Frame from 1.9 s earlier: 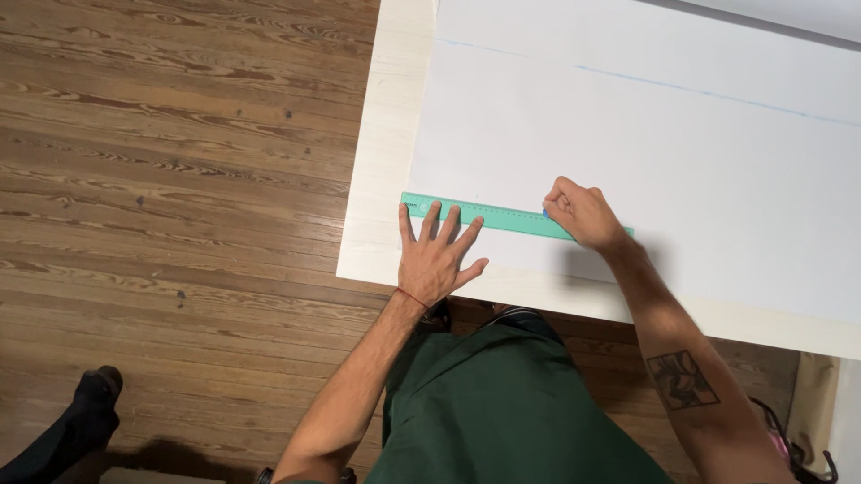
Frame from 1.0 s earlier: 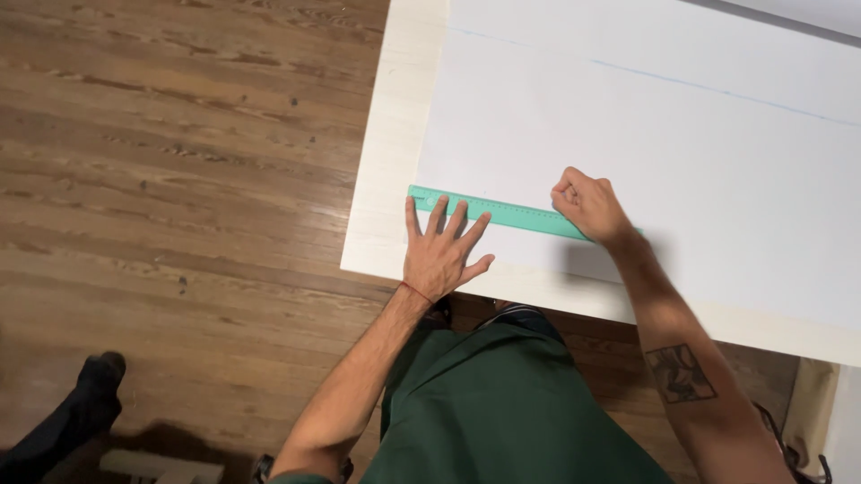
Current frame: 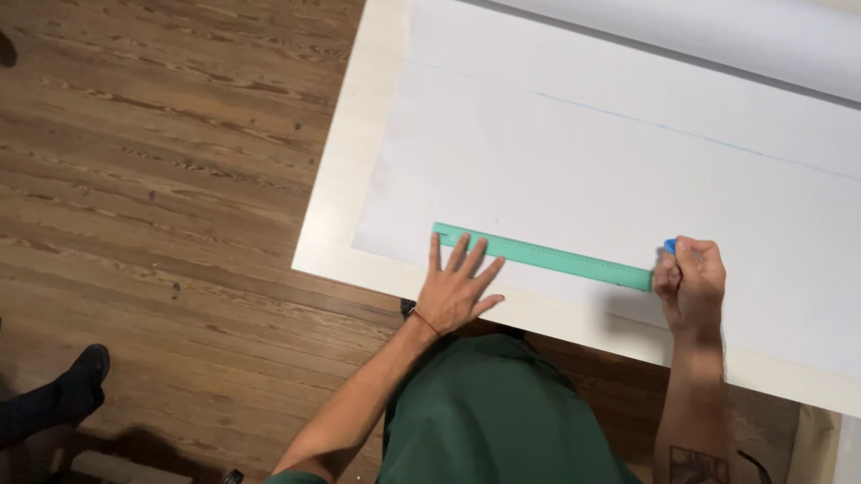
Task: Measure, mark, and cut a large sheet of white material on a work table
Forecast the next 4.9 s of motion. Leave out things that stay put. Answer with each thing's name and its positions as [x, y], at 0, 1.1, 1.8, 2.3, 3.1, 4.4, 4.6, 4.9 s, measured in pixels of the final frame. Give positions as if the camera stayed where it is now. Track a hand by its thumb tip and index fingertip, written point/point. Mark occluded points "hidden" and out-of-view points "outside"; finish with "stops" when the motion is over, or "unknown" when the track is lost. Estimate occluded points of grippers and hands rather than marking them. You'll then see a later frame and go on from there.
green plastic ruler: [549, 258] [600, 264] stops
blue tailor's chalk: [671, 246] [620, 238] [562, 239] [562, 238] hidden [584, 225] [620, 216] [631, 247]
left hand: [505, 299]/[504, 255] [549, 304]/[551, 262] [548, 303]/[552, 260] [549, 302]/[554, 260] [549, 301]/[554, 258] [552, 304]/[556, 260] stops
right hand: [682, 242]/[685, 249] [631, 231]/[633, 225] [562, 235]/[563, 230] [558, 231]/[564, 229] [556, 230]/[562, 228] [586, 226]/[586, 215] [624, 218]/[628, 207] [640, 247]/[637, 239]

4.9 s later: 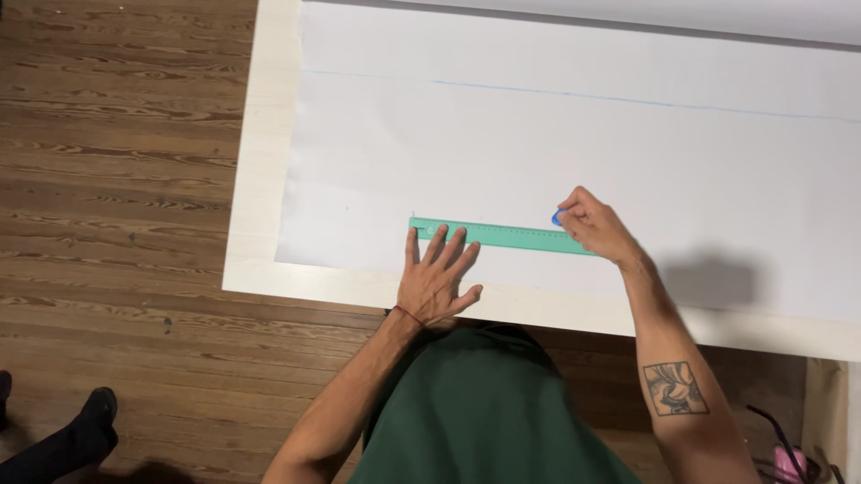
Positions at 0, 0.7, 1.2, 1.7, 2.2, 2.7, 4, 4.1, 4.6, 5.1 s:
green plastic ruler: [522, 238] [524, 237] [523, 237] [522, 237] [523, 238] [600, 255] [662, 250] stops
blue tailor's chalk: [557, 218] [552, 222] [552, 220] [552, 222] [568, 218] [687, 253] [742, 236] [720, 230] [635, 222] [628, 230]
left hand: [483, 286]/[480, 244] [485, 286]/[485, 242] [486, 285]/[484, 241] [486, 285]/[484, 241] [486, 286]/[484, 241] [568, 310]/[558, 262] [633, 314]/[622, 253] stops
right hand: [565, 216]/[563, 209] [555, 225]/[554, 215] [553, 224]/[552, 214] [548, 224]/[553, 216] [573, 210]/[573, 202] [691, 249]/[699, 247] [750, 236]/[762, 234] [724, 230]/[738, 224] [642, 221]/[634, 216] [632, 228]/[629, 219]

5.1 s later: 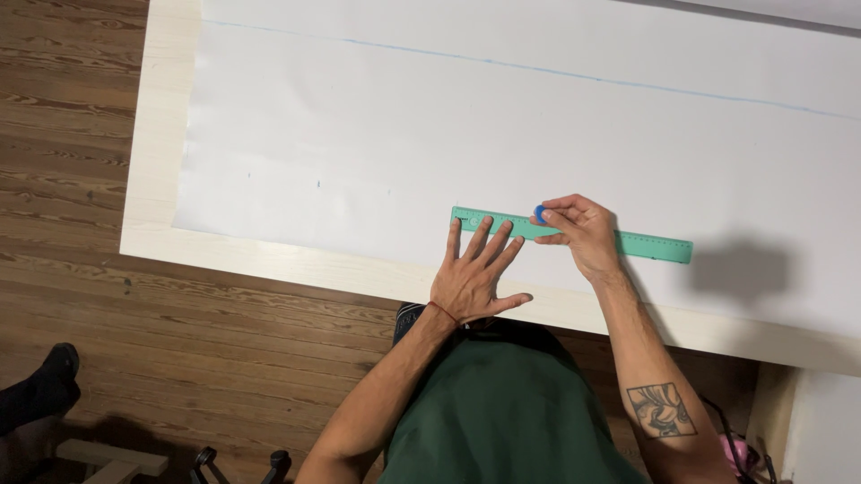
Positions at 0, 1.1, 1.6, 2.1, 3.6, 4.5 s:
blue tailor's chalk: [541, 214] [535, 211] [533, 211] [534, 204] [601, 218] [598, 215]
right hand: [544, 212]/[544, 203] [537, 211]/[538, 205] [532, 213]/[532, 205] [531, 209]/[534, 200] [601, 220]/[602, 211] [595, 218]/[602, 209]

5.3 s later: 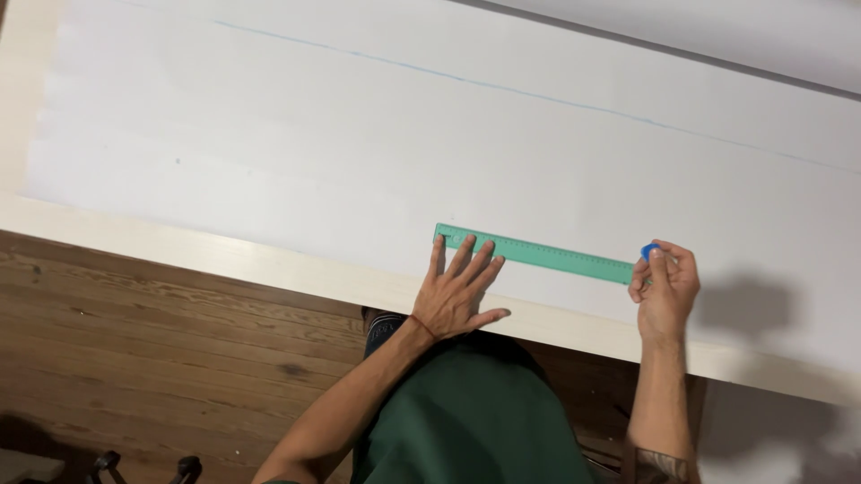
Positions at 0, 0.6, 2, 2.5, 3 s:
blue tailor's chalk: [651, 251] [649, 235] [525, 222] [524, 223] [604, 229]
right hand: [657, 250]/[660, 244] [653, 233]/[655, 228] [524, 225]/[525, 216] [519, 229]/[523, 218] [603, 230]/[610, 229]

